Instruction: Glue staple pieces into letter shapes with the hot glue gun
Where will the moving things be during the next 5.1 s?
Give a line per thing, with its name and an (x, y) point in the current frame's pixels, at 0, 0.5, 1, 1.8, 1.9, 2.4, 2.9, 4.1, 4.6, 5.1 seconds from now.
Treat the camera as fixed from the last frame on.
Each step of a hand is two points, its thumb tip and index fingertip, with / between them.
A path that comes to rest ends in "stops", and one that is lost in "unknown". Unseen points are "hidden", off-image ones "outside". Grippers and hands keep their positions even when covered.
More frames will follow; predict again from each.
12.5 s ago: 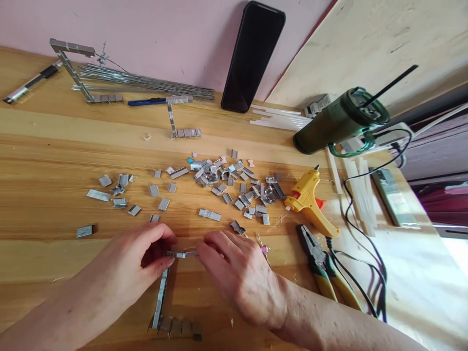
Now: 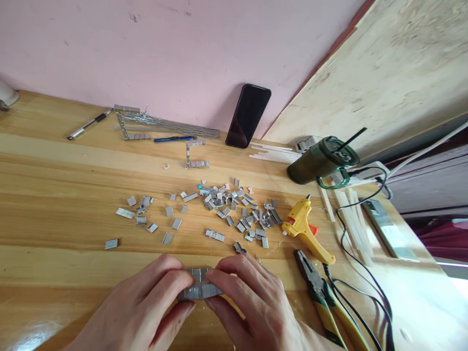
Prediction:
large C-shaped staple letter: (200, 285) (200, 287) (201, 287) (201, 287) (201, 286) (201, 286) (199, 286) (147, 157) (142, 157) (131, 152)
left hand: (192, 294)/(195, 293) (190, 292)/(194, 296) (187, 291)/(193, 298) (190, 294)/(197, 299) (189, 293)/(198, 298) (188, 292)/(199, 297) (189, 291)/(198, 295) (140, 149)/(135, 145) (133, 143)/(131, 141) (125, 141)/(122, 139)
right hand: (210, 289)/(206, 279) (206, 291)/(204, 284) (216, 290)/(206, 278) (213, 291)/(207, 287) (212, 290)/(206, 285) (215, 286)/(204, 283) (214, 287)/(205, 276) (267, 277)/(268, 244) (263, 274)/(265, 244) (261, 273)/(264, 244)

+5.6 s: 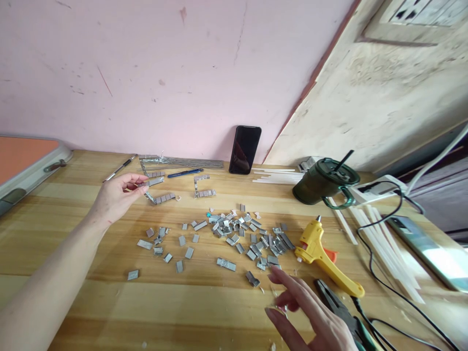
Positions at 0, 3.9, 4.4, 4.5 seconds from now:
right hand: (272, 304)/(273, 270) (273, 316)/(266, 321) (237, 335)/(221, 337) (235, 337)/(220, 338)

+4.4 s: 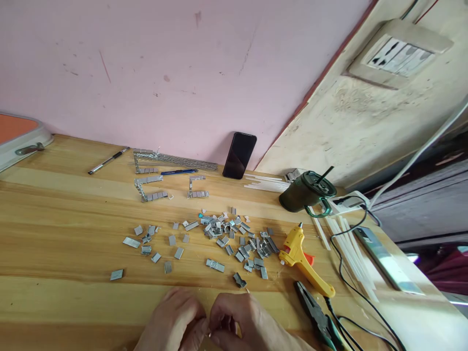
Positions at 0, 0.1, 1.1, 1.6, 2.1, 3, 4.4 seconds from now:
tangled clump of staple pieces: (217, 226) (217, 226) (212, 226) (206, 244) stops
pile of loose staple pieces: (254, 250) (254, 250) (243, 255) (238, 260) (259, 275) stops
left hand: (206, 313)/(198, 334) (203, 309)/(196, 331) (197, 284)/(185, 304) (189, 280)/(193, 275) (194, 277)/(193, 269) (195, 276)/(202, 256) (200, 245)/(206, 238)
right hand: (222, 336)/(206, 338) (220, 338)/(206, 339) (225, 230)/(220, 213) (231, 256)/(217, 254) (236, 228)/(228, 230) (245, 244)/(240, 244) (244, 233)/(243, 226)

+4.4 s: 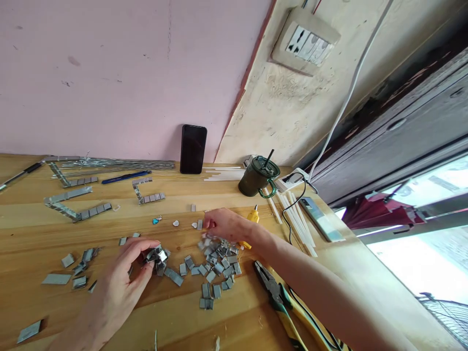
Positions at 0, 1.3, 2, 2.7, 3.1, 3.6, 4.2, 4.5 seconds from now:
tangled clump of staple pieces: (156, 257) (167, 264) (178, 279) (173, 279) (173, 275) (172, 273) (175, 267) (167, 271)
left hand: (151, 258)/(159, 247) (166, 264)/(161, 243) (178, 282)/(175, 249) (169, 285)/(177, 257) (169, 276)/(173, 254) (173, 272)/(171, 269) (164, 261)/(166, 273) (177, 275)/(171, 262)
right hand: (207, 229)/(206, 222) (175, 259)/(164, 256) (171, 288)/(161, 283) (192, 251)/(181, 254) (189, 258)/(186, 257) (184, 267)/(180, 268) (185, 254)/(187, 251) (178, 270)/(175, 266)

